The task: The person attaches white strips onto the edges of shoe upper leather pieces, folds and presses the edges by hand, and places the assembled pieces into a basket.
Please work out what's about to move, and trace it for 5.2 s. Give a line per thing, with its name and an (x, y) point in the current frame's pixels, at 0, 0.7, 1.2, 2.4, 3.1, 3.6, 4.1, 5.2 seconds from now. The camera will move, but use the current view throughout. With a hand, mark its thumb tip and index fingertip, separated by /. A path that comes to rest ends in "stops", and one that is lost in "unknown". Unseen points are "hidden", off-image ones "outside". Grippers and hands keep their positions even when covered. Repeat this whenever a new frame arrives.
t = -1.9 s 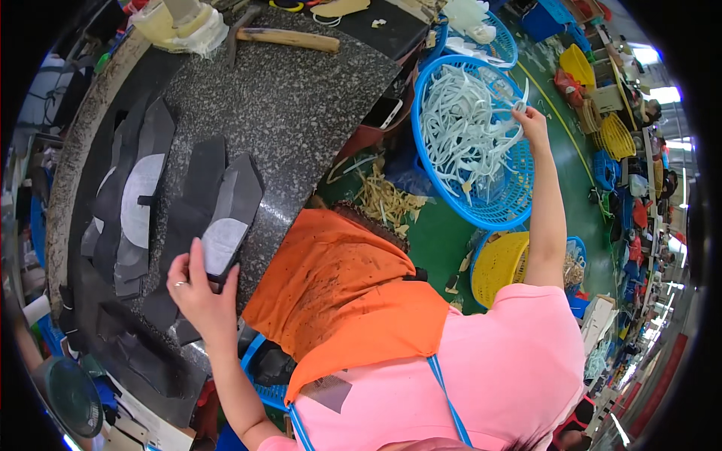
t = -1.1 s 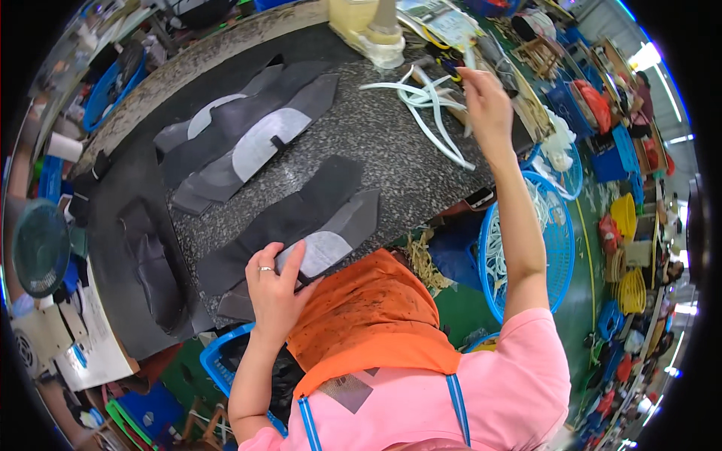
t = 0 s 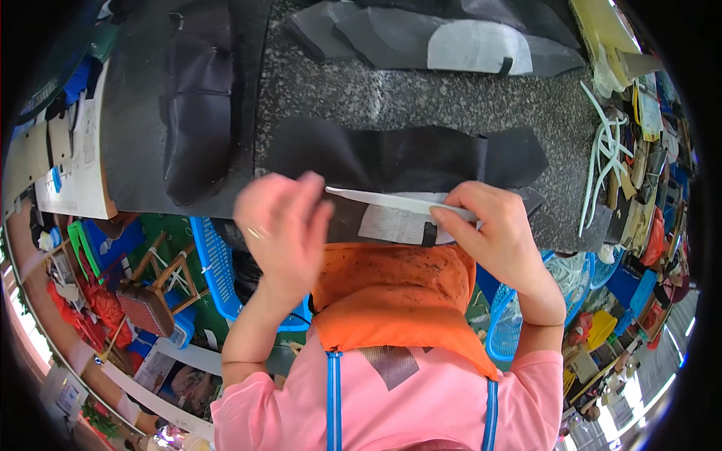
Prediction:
black leather shoe upper with grey lining: (400, 186) (409, 182) (403, 170) (431, 215) (438, 202) (435, 194) (429, 209) (419, 202)
white strip: (395, 202) (423, 189) (387, 188) (512, 210) hidden hidden hidden hidden
left hand: (321, 199)/(308, 171) (426, 242)/(450, 200) (409, 231)/(413, 217) (398, 237)/(419, 199) (432, 242)/(453, 224) (435, 238)/(455, 222) (419, 231)/(426, 207) (372, 260)/(401, 222)
right hand: (439, 208)/(453, 208) (495, 200)/(502, 202) (435, 175)/(450, 131) (452, 278)/(450, 250) (508, 204)/(516, 182) (493, 224)/(510, 197) (445, 238)/(451, 214) (438, 239)/(443, 228)

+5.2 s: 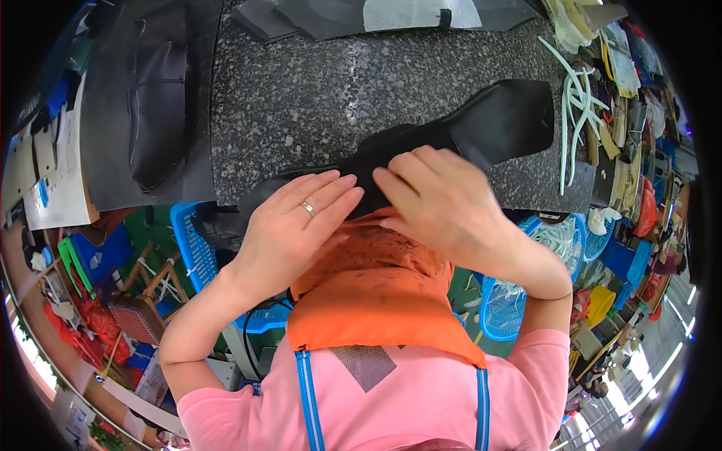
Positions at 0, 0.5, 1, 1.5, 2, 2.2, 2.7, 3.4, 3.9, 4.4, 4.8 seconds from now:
black leather shoe upper with grey lining: (378, 169) (405, 176) (403, 168) (401, 170) (392, 144) (297, 55) (151, 95) stops
black leather shoe upper with grey lining: (406, 14) (406, 14) (406, 14) (406, 14) (406, 14) (406, 14) outside (397, 139) (385, 150) (385, 150) (376, 156)
bunch of white strips: (576, 101) (576, 101) (576, 101) (576, 101) (576, 101) (576, 101) (573, 78) (554, 117) (547, 114) stops
white strip: hidden hidden hidden hidden hidden hidden hidden (499, 114) (475, 146) (365, 165) (386, 160)
left hand: (336, 235)/(358, 189) (342, 222)/(366, 189) (383, 215)/(389, 192) (366, 210)/(377, 188) (378, 187)/(380, 133) (268, 82)/(230, 33) (376, 24)/outside (404, 211)/(413, 164) (405, 212)/(415, 197) (290, 166)/(279, 139) (339, 205)/(350, 170)
right hand: (402, 205)/(405, 191) (425, 253)/(417, 232) (427, 205)/(419, 189) (424, 204)/(416, 188) (428, 177)/(401, 159) (437, 158)/(414, 138) (552, 87)/(562, 74) (517, 129)/(511, 125) (526, 143)/(539, 116) (404, 174)/(420, 169) (424, 152)/(442, 154)

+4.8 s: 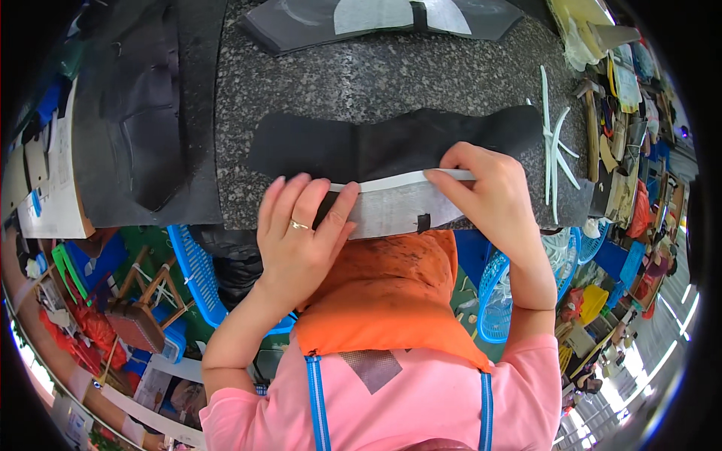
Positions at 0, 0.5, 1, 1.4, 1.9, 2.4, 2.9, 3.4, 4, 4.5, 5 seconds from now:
black leather shoe upper with grey lining: (384, 175) (387, 165) (364, 158) (373, 216) (361, 218) (407, 210) (406, 195) (411, 183) (419, 197) (408, 198) (409, 200)
white strip: (395, 180) (402, 177) (337, 183) hidden hidden hidden hidden hidden hidden hidden hidden
left hand: (345, 224)/(359, 192) (414, 226)/(430, 179) (376, 221)/(385, 202) (326, 229)/(326, 207) (272, 235)/(277, 192) (403, 235)/(416, 194) (422, 223)/(437, 207) (430, 211)/(442, 193) (406, 224)/(413, 206) (404, 234)/(407, 212) (403, 235)/(411, 218)
right hand: (433, 174)/(451, 175) (477, 173)/(487, 172) (388, 173)/(395, 114) (388, 252)/(360, 231) (381, 252)/(363, 224) (477, 225)/(467, 197) (477, 206)/(482, 174) (488, 176)/(495, 162) (463, 217)/(483, 167) (439, 214)/(431, 201) (433, 228)/(427, 207)

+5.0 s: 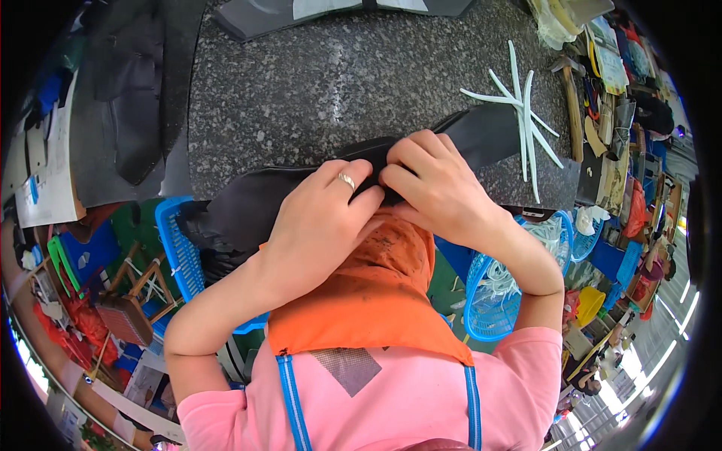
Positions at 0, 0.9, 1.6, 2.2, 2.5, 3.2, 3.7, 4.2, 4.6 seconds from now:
black leather shoe upper with grey lining: (372, 175) (354, 140) (137, 83) (131, 80) (135, 95) stops
black leather shoe upper with grey lining: (350, 8) (350, 8) outside (351, 128) (351, 128) (351, 128) (351, 128) (336, 136) (348, 137)
bunch of white strips: (522, 107) (522, 107) (543, 119) (520, 110) (521, 116) (521, 108) stops
white strip: hidden hidden hidden (541, 100) (548, 113) (430, 178) (331, 149) (341, 142) (358, 143)
left hand: (367, 211)/(374, 192) (337, 179)/(320, 111) (356, 20)/outside (176, 96)/(173, 48) (118, 113)/(96, 104) (352, 174)/(356, 152) (281, 141)/(282, 128) (289, 186)/(293, 145) (359, 204)/(377, 150)
right hand: (401, 206)/(392, 183) (383, 193)/(376, 188) (567, 111)/(568, 106) (527, 110)/(524, 109) (534, 123)/(530, 122) (480, 138)/(493, 126) (363, 162)/(380, 157) (385, 143)/(405, 148) (443, 150)/(450, 152)

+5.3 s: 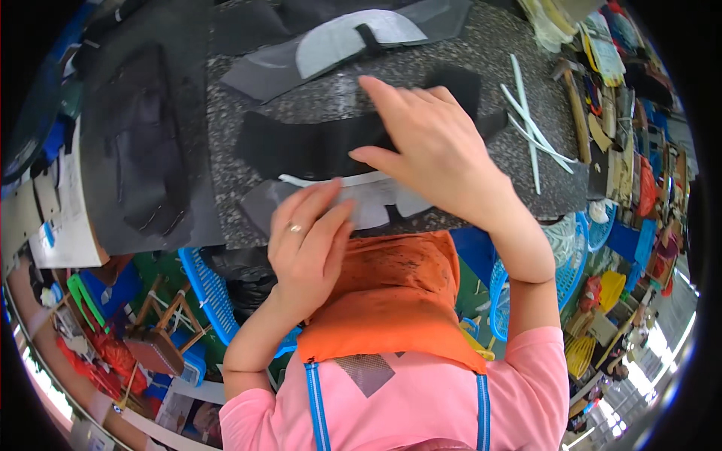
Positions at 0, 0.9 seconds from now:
black leather shoe upper with grey lining: (350, 169) (354, 208)
white strip: (355, 179) (466, 169)
left hand: (348, 226)/(351, 208) (278, 249)/(255, 192)
right hand: (373, 165)/(375, 112) (382, 236)/(367, 218)

